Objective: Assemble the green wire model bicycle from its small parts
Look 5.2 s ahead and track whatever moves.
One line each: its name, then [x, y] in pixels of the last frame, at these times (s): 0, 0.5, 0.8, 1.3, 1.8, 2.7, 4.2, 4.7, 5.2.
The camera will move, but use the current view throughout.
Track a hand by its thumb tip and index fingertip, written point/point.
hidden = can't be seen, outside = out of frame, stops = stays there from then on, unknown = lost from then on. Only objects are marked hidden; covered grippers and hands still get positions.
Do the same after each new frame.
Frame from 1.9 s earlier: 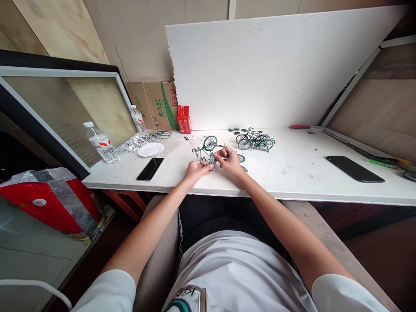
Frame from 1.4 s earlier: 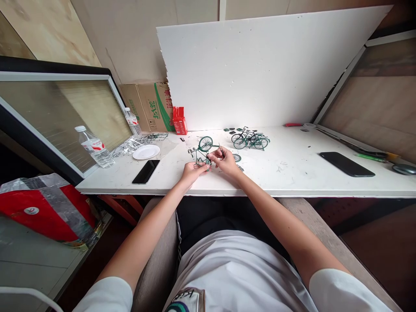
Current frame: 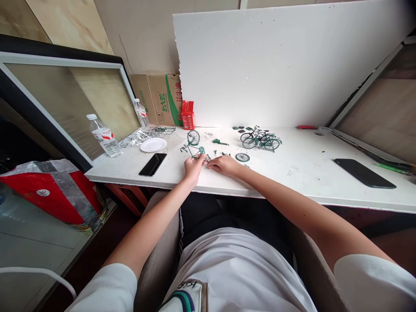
partly assembled green wire model bicycle: [194, 146] [208, 148] [213, 147] [213, 149] stops
left hand: [207, 153]/[204, 157] [218, 160]/[212, 162] [221, 163]/[214, 164] stops
right hand: [211, 167]/[207, 169] [221, 156]/[221, 156] [221, 162]/[219, 159] stops

